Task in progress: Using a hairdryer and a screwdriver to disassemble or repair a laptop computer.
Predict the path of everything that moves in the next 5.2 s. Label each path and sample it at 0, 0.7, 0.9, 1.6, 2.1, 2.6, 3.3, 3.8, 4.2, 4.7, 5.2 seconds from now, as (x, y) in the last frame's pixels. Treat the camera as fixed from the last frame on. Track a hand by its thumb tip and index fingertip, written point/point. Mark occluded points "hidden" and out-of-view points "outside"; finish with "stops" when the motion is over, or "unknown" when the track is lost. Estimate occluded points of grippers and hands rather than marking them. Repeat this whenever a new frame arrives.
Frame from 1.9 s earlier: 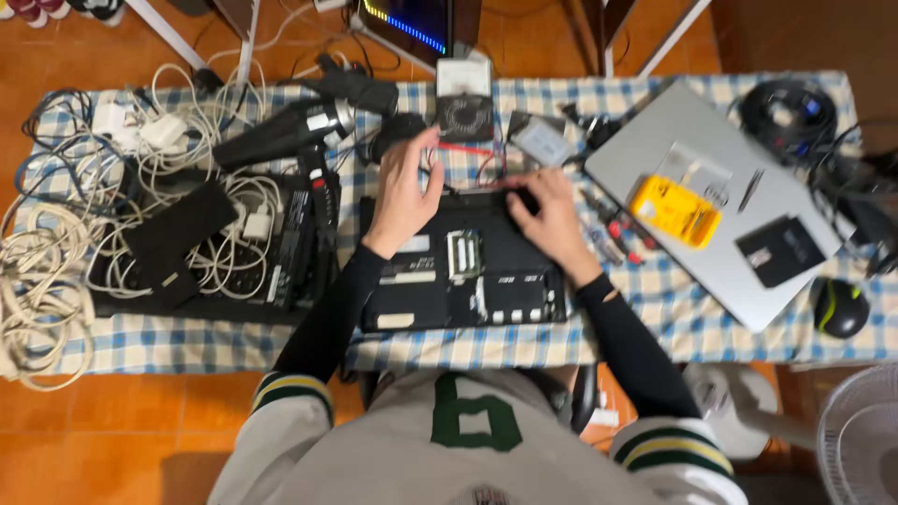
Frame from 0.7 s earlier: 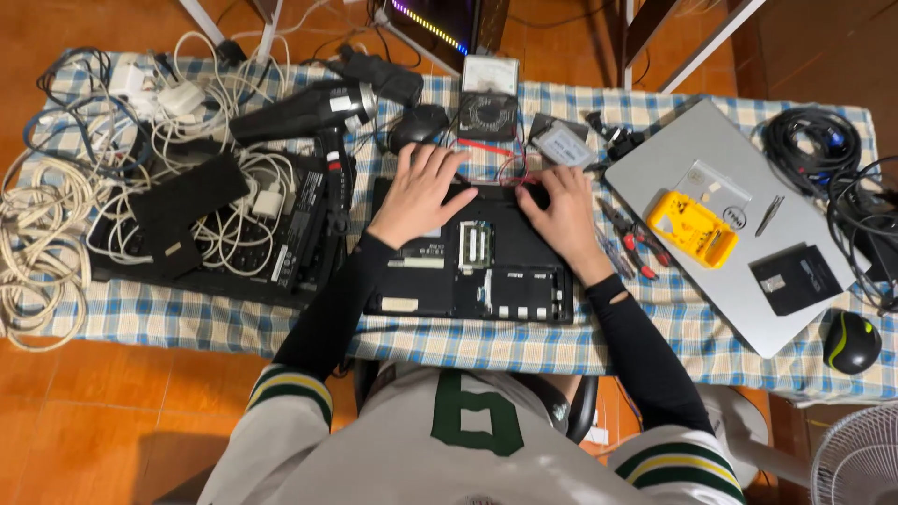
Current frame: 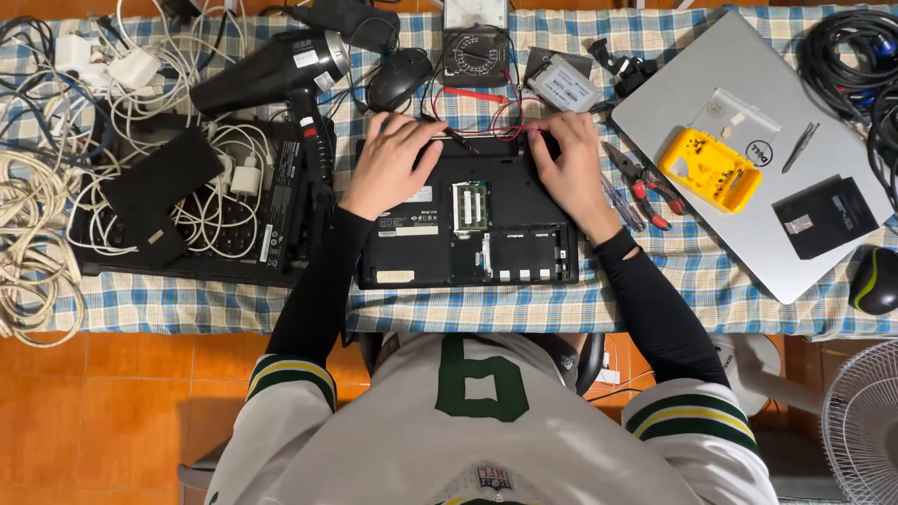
left hand: (439, 146)/(442, 124) (441, 163)/(447, 131) (441, 164)/(446, 129) (448, 165)/(454, 134) (449, 164)/(455, 134) (443, 164)/(450, 136) (442, 161)/(449, 136) (441, 159)/(448, 135) (444, 155)/(449, 129) (453, 161)/(446, 122) (513, 289)/(492, 210)
right hand: (532, 134)/(532, 129) (546, 120)/(545, 108) (554, 132)/(543, 121) (524, 146)/(514, 135) (534, 129)/(522, 124) (544, 122)/(527, 120) (554, 131)/(546, 122) (561, 113)/(549, 115) (570, 115)/(561, 110) (604, 185)/(612, 182) (581, 229)/(600, 225)

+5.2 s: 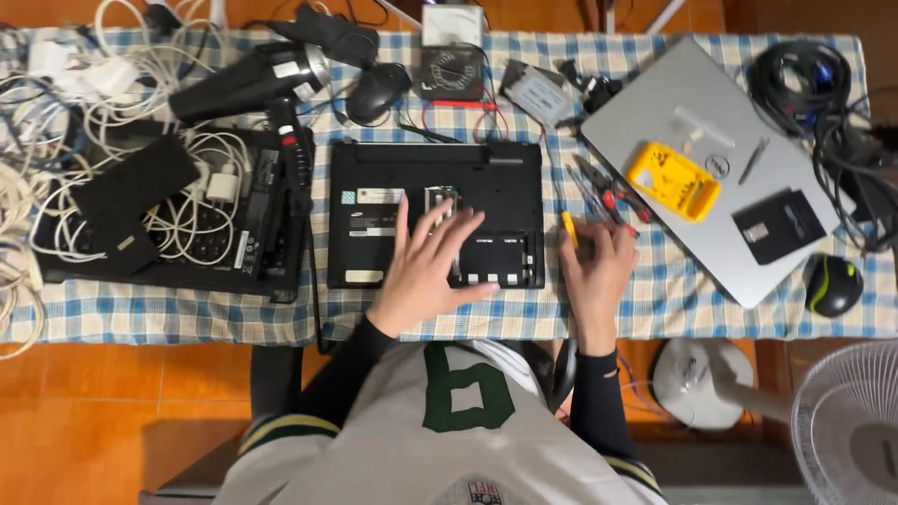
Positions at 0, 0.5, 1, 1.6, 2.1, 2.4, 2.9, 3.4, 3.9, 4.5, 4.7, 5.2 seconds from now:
yellow and red screwdriver: (567, 222) (638, 250) (650, 254) (635, 228) (612, 214) (580, 209) (568, 199) (585, 203) (554, 185) (559, 200) (566, 209) (565, 212)
right hand: (562, 236)/(580, 232) (658, 249)/(653, 246) (656, 255)/(673, 250) (639, 232)/(670, 212) (615, 216)/(642, 196) (556, 216)/(582, 185) (574, 190)/(569, 185) (591, 189)/(599, 178) (552, 179)/(549, 153) (560, 202)/(537, 183) (564, 221)/(543, 195) (561, 226)/(537, 203)

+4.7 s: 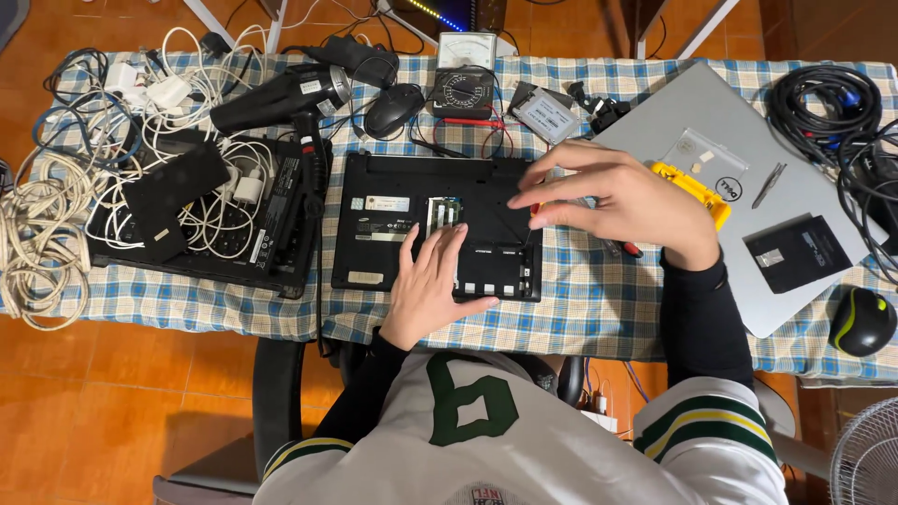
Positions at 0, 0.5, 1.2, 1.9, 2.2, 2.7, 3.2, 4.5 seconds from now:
yellow and red screwdriver: (535, 215) (535, 217) (542, 213) (531, 209) (531, 207) (531, 210) (534, 207) (519, 204)
left hand: (496, 303)/(459, 225) (495, 304)/(461, 225) (498, 302)/(465, 223) (512, 302)/(477, 223) (512, 304)/(476, 223) (511, 304)/(475, 222) (512, 305)/(467, 218) (500, 297)/(435, 207)
right hand: (537, 228)/(518, 202) (535, 234)/(513, 211) (541, 222)/(517, 199) (534, 216)/(507, 185) (537, 219)/(512, 191) (536, 221)/(511, 197) (542, 217)/(516, 188) (515, 202)/(507, 177)

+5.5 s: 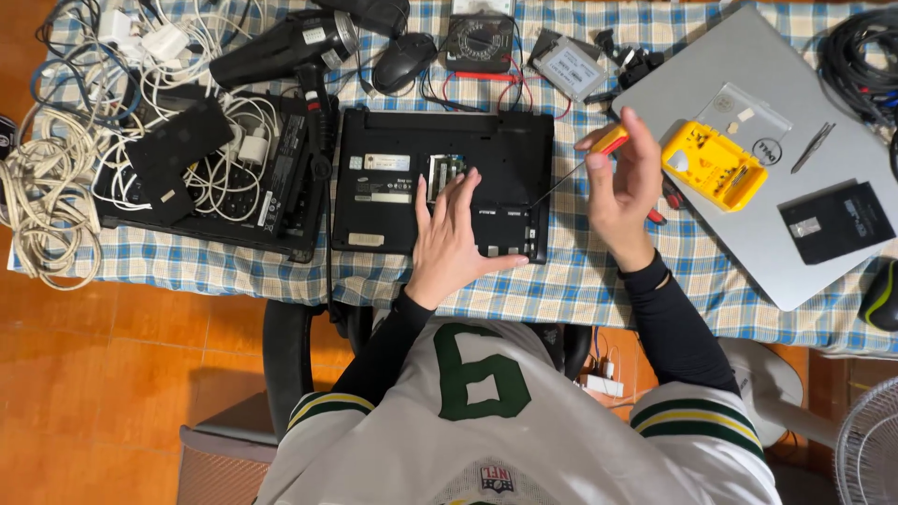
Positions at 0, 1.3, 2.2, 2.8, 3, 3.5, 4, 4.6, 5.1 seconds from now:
yellow and red screwdriver: (592, 154) (580, 173) (579, 170) (565, 191) (575, 186) (570, 199) (594, 195) (618, 194) (613, 196)
left hand: (523, 263)/(466, 173) (519, 268)/(475, 186) (523, 271)/(489, 202) (525, 263)/(496, 199) (532, 263)/(500, 197) (544, 270)/(512, 205) (538, 257)/(512, 203) (551, 275)/(508, 197) (556, 278)/(515, 198)
right hand: (591, 157)/(623, 113) (561, 175)/(601, 134) (562, 175)/(577, 146) (541, 195)/(565, 172) (566, 185)/(592, 162) (553, 203)/(572, 174) (600, 189)/(607, 171) (621, 190)/(628, 169) (608, 191)/(620, 163)

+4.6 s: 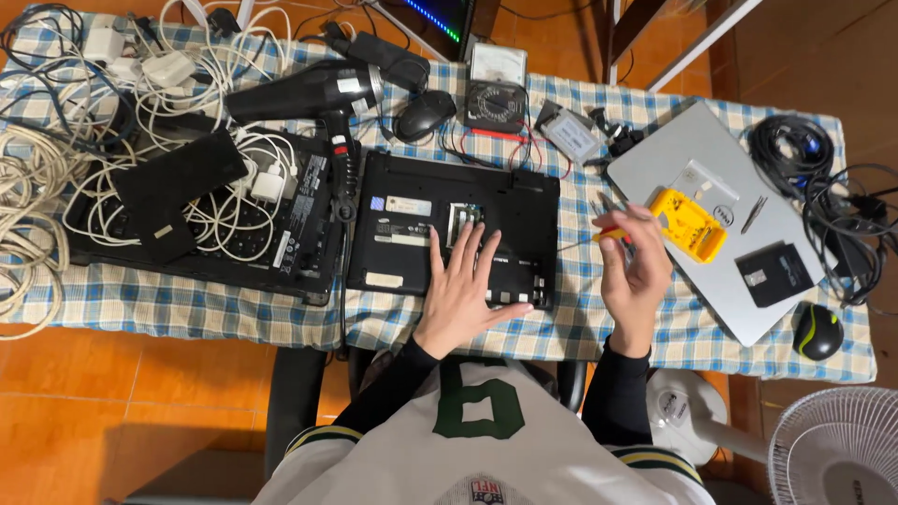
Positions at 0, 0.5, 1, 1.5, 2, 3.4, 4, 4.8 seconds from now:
yellow and red screwdriver: (600, 237) (600, 240) (601, 235) (604, 233) (607, 231) (606, 223) stops
left hand: (530, 309)/(490, 233) (534, 312)/(497, 234) (528, 313)/(495, 234) (528, 314)/(495, 234) (529, 310)/(495, 233) (527, 307)/(510, 243) (527, 302)/(511, 239) (529, 301)/(508, 235)
right hand: (603, 234)/(611, 217) (593, 234)/(609, 212) (591, 232)/(609, 209) (598, 232)/(619, 209) (603, 227)/(623, 203) (593, 218)/(619, 193) (598, 212)/(633, 193) (601, 219)/(631, 190)

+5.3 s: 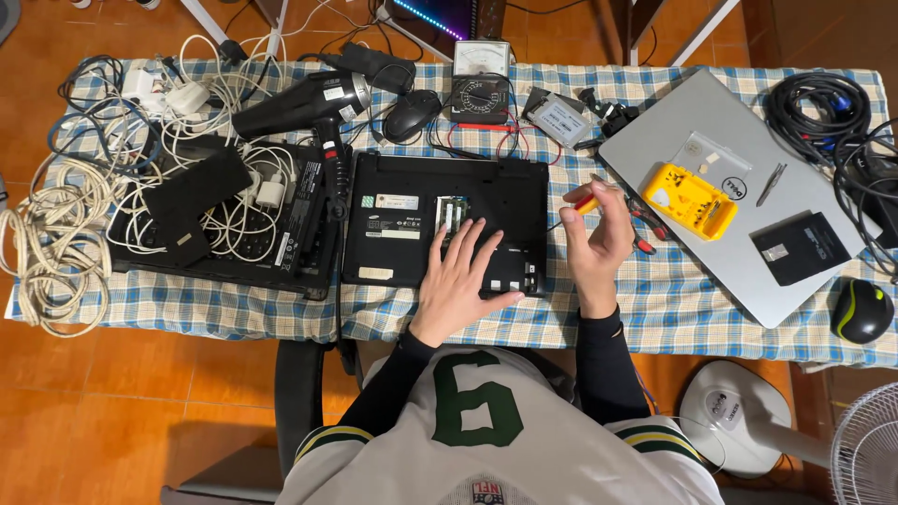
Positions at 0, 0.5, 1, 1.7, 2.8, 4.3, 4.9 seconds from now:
right hand: (560, 208)/(590, 183) (571, 206)/(593, 180) (551, 210)/(570, 184) (561, 202)/(585, 176) (583, 205)/(607, 174) (574, 211)/(604, 178) (573, 207)/(608, 180)

